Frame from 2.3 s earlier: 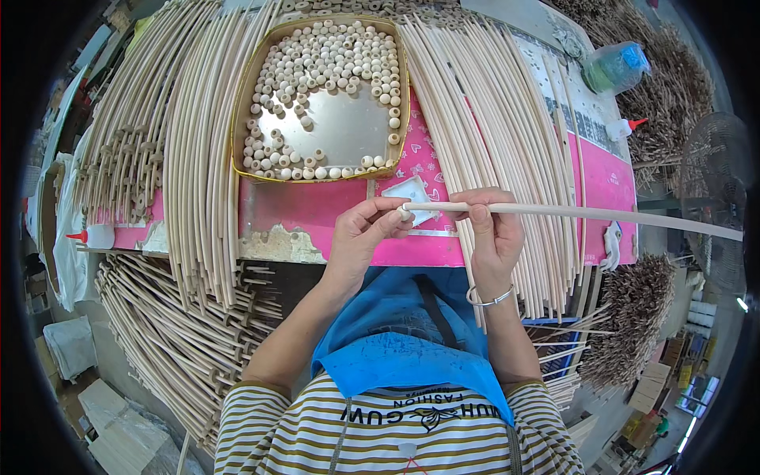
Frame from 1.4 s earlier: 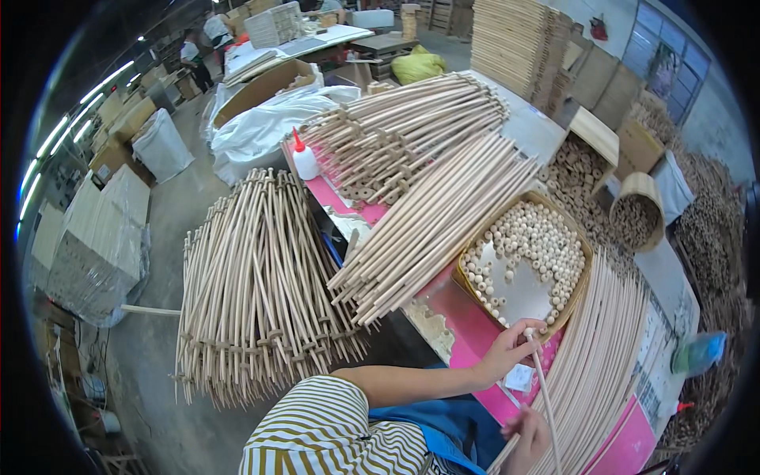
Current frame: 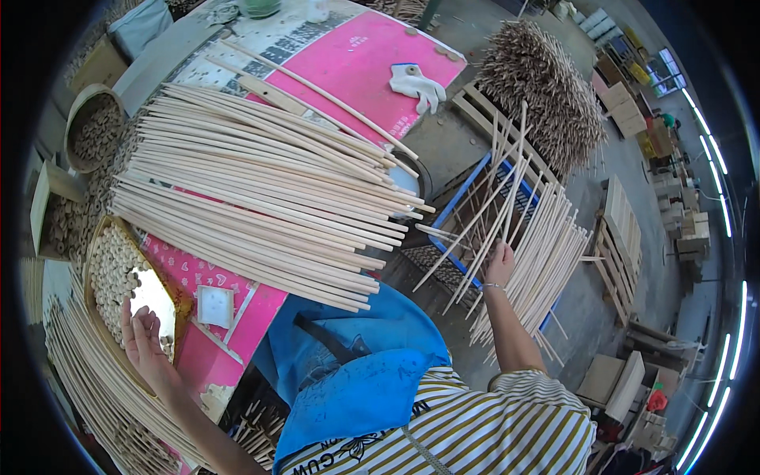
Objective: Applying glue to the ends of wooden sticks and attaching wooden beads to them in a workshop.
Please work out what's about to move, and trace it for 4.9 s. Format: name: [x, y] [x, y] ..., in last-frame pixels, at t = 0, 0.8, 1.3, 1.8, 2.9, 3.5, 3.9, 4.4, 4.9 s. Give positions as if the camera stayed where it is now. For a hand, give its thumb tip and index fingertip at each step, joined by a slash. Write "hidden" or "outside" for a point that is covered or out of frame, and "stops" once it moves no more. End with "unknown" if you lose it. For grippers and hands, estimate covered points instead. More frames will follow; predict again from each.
long wooden stick: hidden hidden hidden [341, 48] hidden [202, 202] [246, 219] [243, 224] [245, 260]
round wooden bead: hidden hidden hidden hidden [216, 322] [215, 316] [214, 320] [204, 322] [166, 334]
left hand: [137, 313]/[130, 292] [144, 322]/[141, 309] [147, 282]/[138, 271] [137, 282]/[133, 277] [215, 325]/[213, 315] [212, 322]/[214, 309] [211, 325]/[214, 313] [205, 326]/[201, 311] [172, 323]/[158, 308]
right hand: [508, 243]/[502, 240] [369, 150]/[368, 143] [362, 139]/[364, 135] [349, 138]/[355, 135] [200, 267]/[202, 262] [198, 280]/[199, 277] [207, 301]/[207, 296] [217, 282]/[217, 281] [304, 252]/[286, 225]

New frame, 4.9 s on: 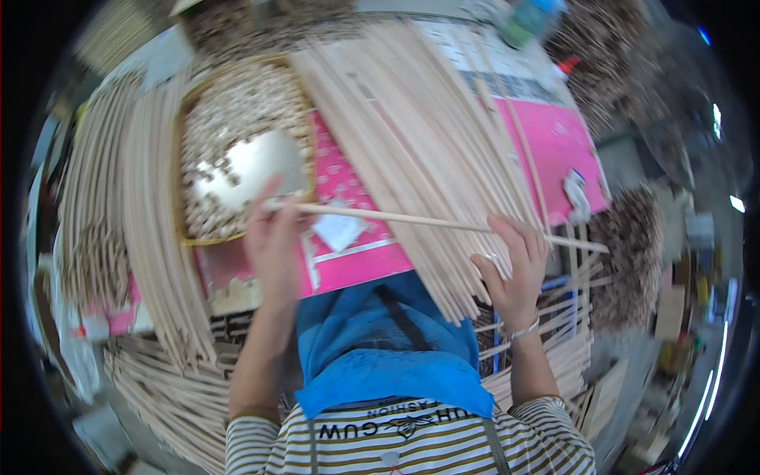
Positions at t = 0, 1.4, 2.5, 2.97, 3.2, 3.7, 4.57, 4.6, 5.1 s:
long wooden stick: hidden hidden [451, 89] [432, 76] [440, 83] [480, 145] [520, 193] [533, 199] [518, 265]
round wooden bead: hidden hidden hidden [325, 241] [325, 232] [337, 226] [334, 236] [342, 232] [329, 171]
left hand: [292, 203]/[282, 176] [372, 219]/[381, 200] [287, 134]/[284, 126] [326, 248]/[324, 232] [326, 238]/[325, 226] [337, 232]/[339, 220] [334, 239]/[336, 227] [339, 235]/[342, 222] [332, 164]/[336, 144]
right hand: [482, 255]/[492, 229] [546, 229]/[549, 223] [403, 184]/[404, 185] [339, 189]/[343, 188] [345, 192]/[349, 189] [386, 185]/[380, 187] [400, 215]/[391, 217] [411, 213]/[400, 215] [419, 250]/[411, 239]

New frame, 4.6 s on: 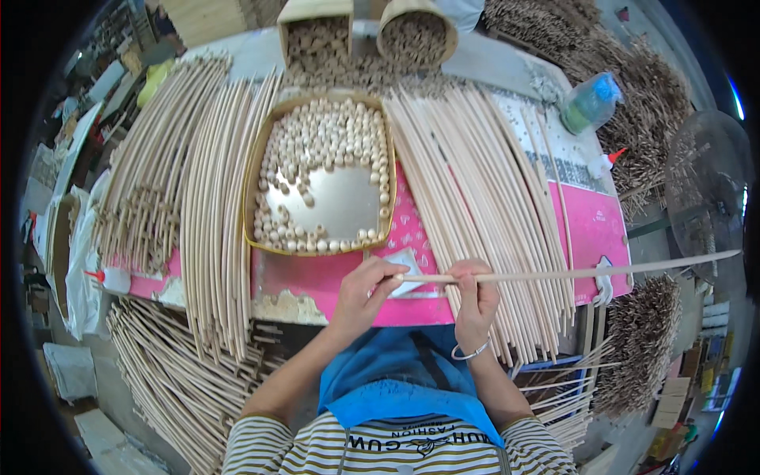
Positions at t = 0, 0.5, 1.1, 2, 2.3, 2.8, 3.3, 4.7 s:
long wooden stick: [564, 274] [540, 330] [509, 346] hidden hidden hidden hidden hidden
round wooden bead: [398, 278] [397, 222] hidden hidden hidden hidden hidden hidden
round wooden bead: hidden hidden hidden hidden hidden [334, 226] hidden [365, 287]
left hand: [395, 279]/[399, 268] [403, 217]/[407, 199] [346, 153]/[366, 167] [295, 196]/[291, 194] [306, 193]/[307, 186] [344, 227]/[339, 228] [366, 262]/[376, 255] [364, 290]/[369, 281]
right hand: [462, 273]/[452, 273] [464, 305]/[457, 294] [520, 360]/[520, 355] [550, 349]/[557, 341] [549, 334]/[560, 321] [506, 285]/[514, 275] [525, 276]/[535, 262] [427, 235]/[431, 234]

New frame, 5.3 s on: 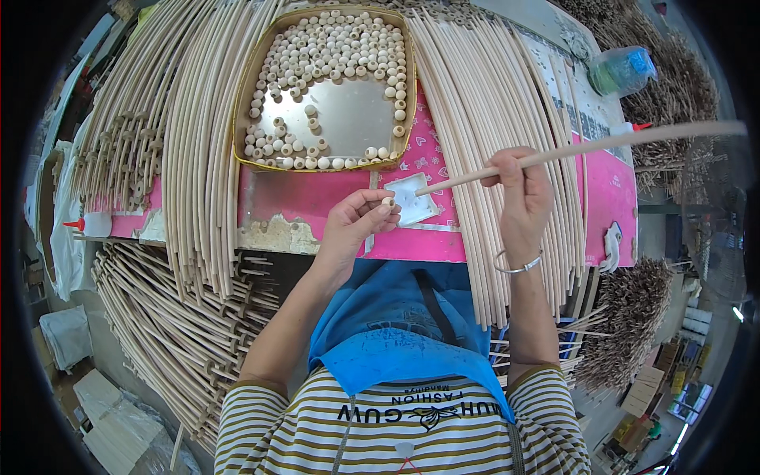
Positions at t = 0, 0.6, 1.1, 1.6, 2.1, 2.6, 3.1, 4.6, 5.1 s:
long wooden stick: [570, 151] [564, 188] [563, 213] [506, 246] [493, 279] [542, 378] hidden hidden hidden
round wooden bead: [388, 203] [394, 206] [391, 213] [347, 162] [342, 93] hidden hidden hidden hidden
long wooden stick: hidden hidden hidden hidden hidden hidden hidden [568, 129] [581, 178]
round wooden bead: hidden hidden hidden hidden hidden hidden hidden [386, 196] [400, 190]
left hand: [386, 204]/[391, 198] [391, 207]/[396, 200] [387, 212]/[393, 205] [365, 166]/[365, 143] [333, 75]/[354, 80] [490, 187]/[495, 174] [413, 181]/[423, 166] [385, 198]/[397, 189] [398, 193]/[402, 181]
right hand: [505, 158]/[494, 161] [524, 185]/[506, 184] [525, 211]/[506, 208] [486, 275]/[483, 266] [512, 318]/[514, 309] [519, 377]/[512, 376] [562, 257]/[567, 252] [442, 172]/[447, 166] [500, 174]/[492, 171]

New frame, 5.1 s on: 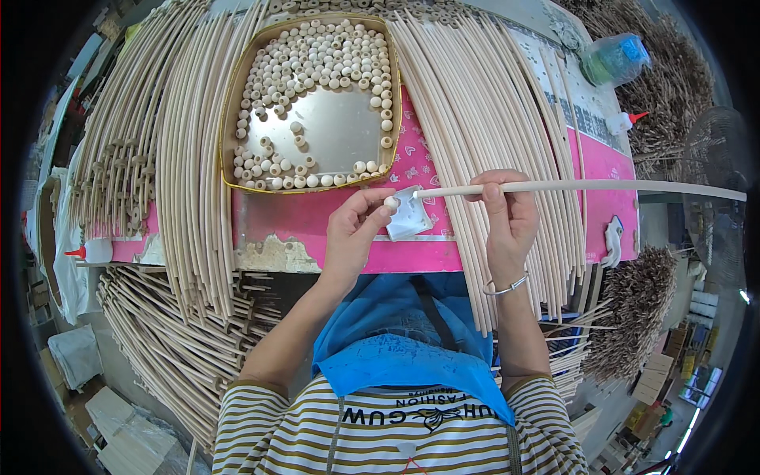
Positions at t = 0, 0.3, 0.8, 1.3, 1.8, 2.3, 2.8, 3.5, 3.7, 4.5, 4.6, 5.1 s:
long wooden stick: [576, 184] [575, 186] [574, 202] [568, 207] [564, 221] [520, 252] [466, 247] [509, 268] [512, 272] [561, 384] hidden hidden
round wooden bead: [391, 203] [381, 206] [391, 205] [394, 209] [392, 217] [387, 180] [327, 149] [504, 118] [522, 137] hidden hidden hidden
left hand: [388, 207]/[392, 194] [379, 209]/[382, 194] [384, 206]/[392, 195] [386, 212]/[397, 199] [386, 214]/[397, 201] [408, 192]/[400, 164] [326, 147]/[348, 135] [511, 130]/[512, 93] [524, 150]/[528, 119] [452, 187]/[452, 155] [451, 198]/[452, 165] [375, 209]/[369, 213]
right hand: [490, 185]/[483, 181] [458, 197]/[457, 195] [484, 197]/[481, 190] [476, 203]/[472, 195] [472, 215]/[466, 210] [468, 255]/[460, 236] [527, 298]/[528, 283] [496, 344]/[483, 335] [500, 342]/[488, 344] [542, 380]/[543, 382] [557, 375]/[564, 377] [525, 263]/[537, 254]

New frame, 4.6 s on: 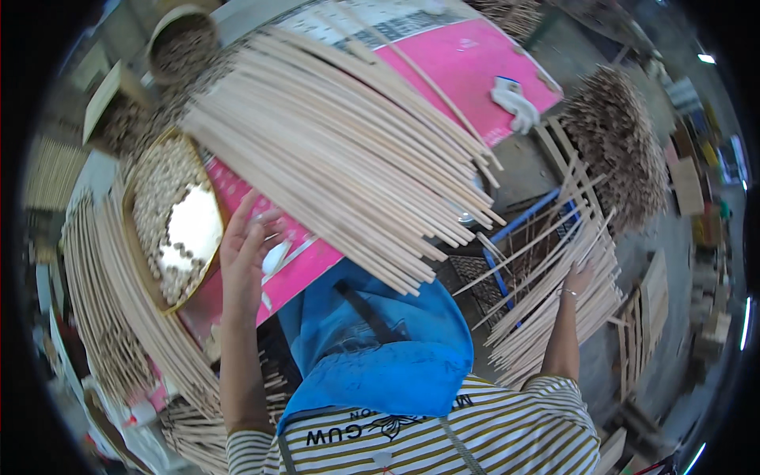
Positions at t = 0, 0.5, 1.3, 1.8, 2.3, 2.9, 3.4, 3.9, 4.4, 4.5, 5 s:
long wooden stick: hidden hidden hidden [300, 91] [244, 101] [284, 138] [306, 144] [314, 149] [288, 236] [251, 257] [248, 247]
round wooden bead: hidden hidden hidden [214, 243] [251, 278] [251, 267] [252, 271] [254, 271] [207, 250] [182, 261] hidden
left hand: [259, 223]/[255, 193] [227, 274]/[229, 278] [220, 200]/[215, 195] [212, 248]/[213, 234] [247, 282]/[250, 267] [243, 272]/[250, 258] [241, 275]/[253, 260] [244, 274]/[253, 261] [211, 247]/[207, 234] [187, 258]/[180, 246] [129, 272]/[137, 256]
right hand: [573, 257]/[582, 254] [411, 198]/[414, 181] [422, 178]/[426, 168] [291, 206]/[296, 203] [245, 235]/[250, 231] [250, 217]/[250, 217] [254, 226]/[254, 227] [261, 233]/[263, 233] [284, 258]/[278, 260] [309, 255]/[298, 243] [431, 234]/[426, 225]

